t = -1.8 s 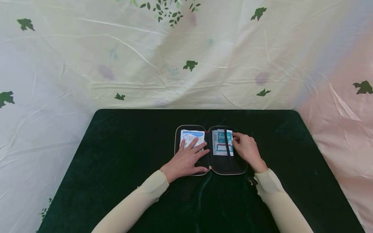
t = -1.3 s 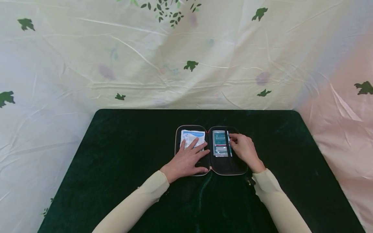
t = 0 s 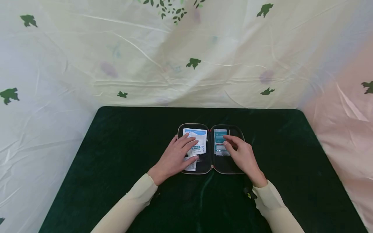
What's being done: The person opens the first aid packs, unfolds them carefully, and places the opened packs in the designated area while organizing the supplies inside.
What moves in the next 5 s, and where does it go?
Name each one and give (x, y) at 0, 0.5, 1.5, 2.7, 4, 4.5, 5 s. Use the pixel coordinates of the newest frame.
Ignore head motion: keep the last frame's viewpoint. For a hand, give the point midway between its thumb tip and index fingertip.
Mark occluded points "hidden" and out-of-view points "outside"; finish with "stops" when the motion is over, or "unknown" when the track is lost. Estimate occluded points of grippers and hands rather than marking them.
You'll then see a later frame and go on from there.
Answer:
small wipe sachet with blue label: (198, 148) (198, 148) (197, 149) (223, 150) (242, 159) (241, 162) (236, 165)
left hand: (198, 150) (191, 155) (193, 162) (208, 161) (213, 167) unknown
right hand: (224, 139) (211, 144) (201, 144) (228, 145) (248, 153) (245, 156) (240, 158)

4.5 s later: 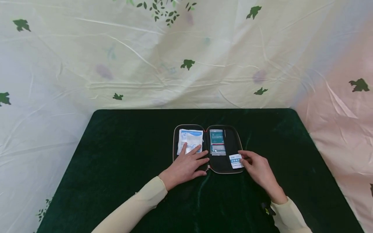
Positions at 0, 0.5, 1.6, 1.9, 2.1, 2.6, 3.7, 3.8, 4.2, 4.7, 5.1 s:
small wipe sachet with blue label: (236, 161) (231, 163) (225, 164) (225, 164) (223, 164) (219, 162) stops
small white sachet with fine print: (185, 164) (185, 164) (185, 164) (185, 164) (185, 164) (185, 164) (185, 164) (185, 164) (185, 164) (189, 162) (196, 162)
right hand: (240, 155) (235, 157) (231, 157) (230, 157) (230, 157) (230, 155) (203, 154) (201, 155) (197, 157) (195, 157) (200, 157)

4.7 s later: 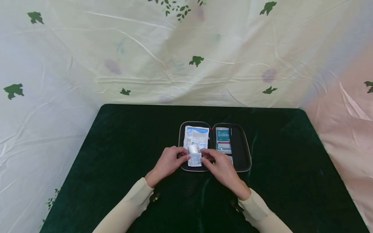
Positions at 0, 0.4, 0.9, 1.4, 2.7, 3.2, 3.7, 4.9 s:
small white sachet with fine print: (195, 160) (202, 160) (222, 159) (236, 157) (241, 160) (235, 161) (228, 161) (226, 159)
left hand: (191, 157) (197, 156) (205, 158) (218, 168) stops
right hand: (201, 155) (207, 155) (227, 153) (242, 153) (243, 154) (238, 155) (235, 156) (247, 150)

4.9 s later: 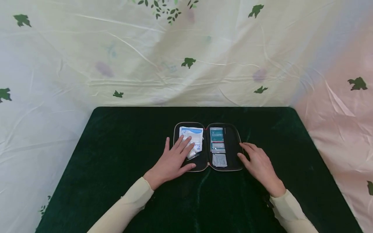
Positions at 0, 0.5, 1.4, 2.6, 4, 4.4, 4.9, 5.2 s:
white and blue surgical dressing pack: (192, 138) (192, 138) (192, 138) (192, 138) (177, 126) (160, 129) (152, 138) (153, 143)
right hand: (240, 149) (241, 147) (201, 140) (188, 152) (200, 157) stops

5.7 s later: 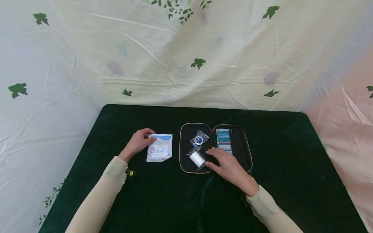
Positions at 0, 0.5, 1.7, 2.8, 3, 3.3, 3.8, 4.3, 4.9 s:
wrapped white gauze roll: (197, 159) (197, 159) (195, 159) (209, 144) (208, 142) (207, 140) (205, 142) (204, 146) (204, 147)
left hand: (156, 136) (156, 138) (171, 141) (199, 157) stops
right hand: (206, 158) (206, 157) (191, 153) (208, 137) (208, 135) (207, 132) (204, 136) (202, 140) (202, 144)

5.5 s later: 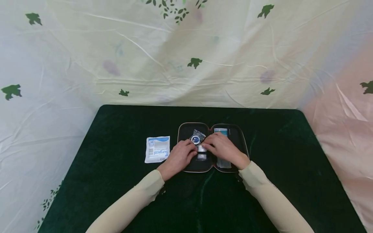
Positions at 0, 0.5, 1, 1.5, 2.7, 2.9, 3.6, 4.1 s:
wrapped white gauze roll: (202, 152) (202, 153) (203, 155) (203, 160) stops
left hand: (199, 152) (205, 158) (205, 160) (205, 162) (187, 152) (184, 153) stops
right hand: (203, 146) (211, 156) (210, 158) (210, 158) (203, 134) (200, 132) (198, 136) (197, 135)

